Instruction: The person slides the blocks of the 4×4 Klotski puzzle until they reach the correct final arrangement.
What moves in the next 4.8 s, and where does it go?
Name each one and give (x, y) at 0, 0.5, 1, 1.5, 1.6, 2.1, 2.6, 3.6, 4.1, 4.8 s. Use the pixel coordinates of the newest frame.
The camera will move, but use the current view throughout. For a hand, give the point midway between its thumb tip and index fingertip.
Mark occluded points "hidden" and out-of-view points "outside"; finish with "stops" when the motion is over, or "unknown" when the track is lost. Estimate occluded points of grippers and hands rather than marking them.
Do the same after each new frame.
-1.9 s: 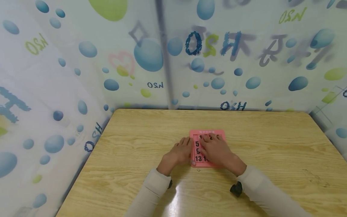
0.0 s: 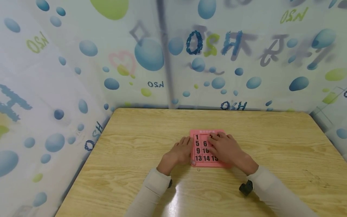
right hand: (205, 143) (208, 144) (205, 145) (203, 145) (202, 146) (200, 146) (203, 144) (215, 144) (213, 144) (208, 145)

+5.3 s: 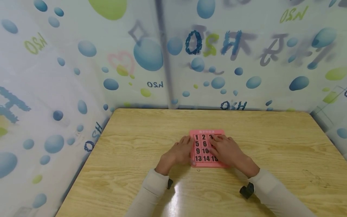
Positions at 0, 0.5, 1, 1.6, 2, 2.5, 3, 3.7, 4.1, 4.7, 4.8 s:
pink number 4 tile: hidden hidden (220, 144) (219, 140) (219, 138) stops
right hand: (206, 145) (214, 145) (217, 150) (216, 147) (215, 145) (215, 145) (217, 154) (218, 154) (217, 152) (215, 149) (216, 149)

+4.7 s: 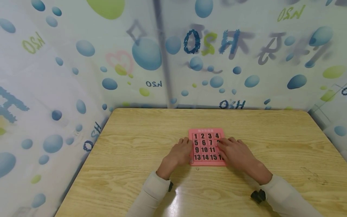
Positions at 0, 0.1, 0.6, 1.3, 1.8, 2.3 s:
right hand: (214, 148) (215, 148) (217, 153) (219, 162) (218, 158) unknown

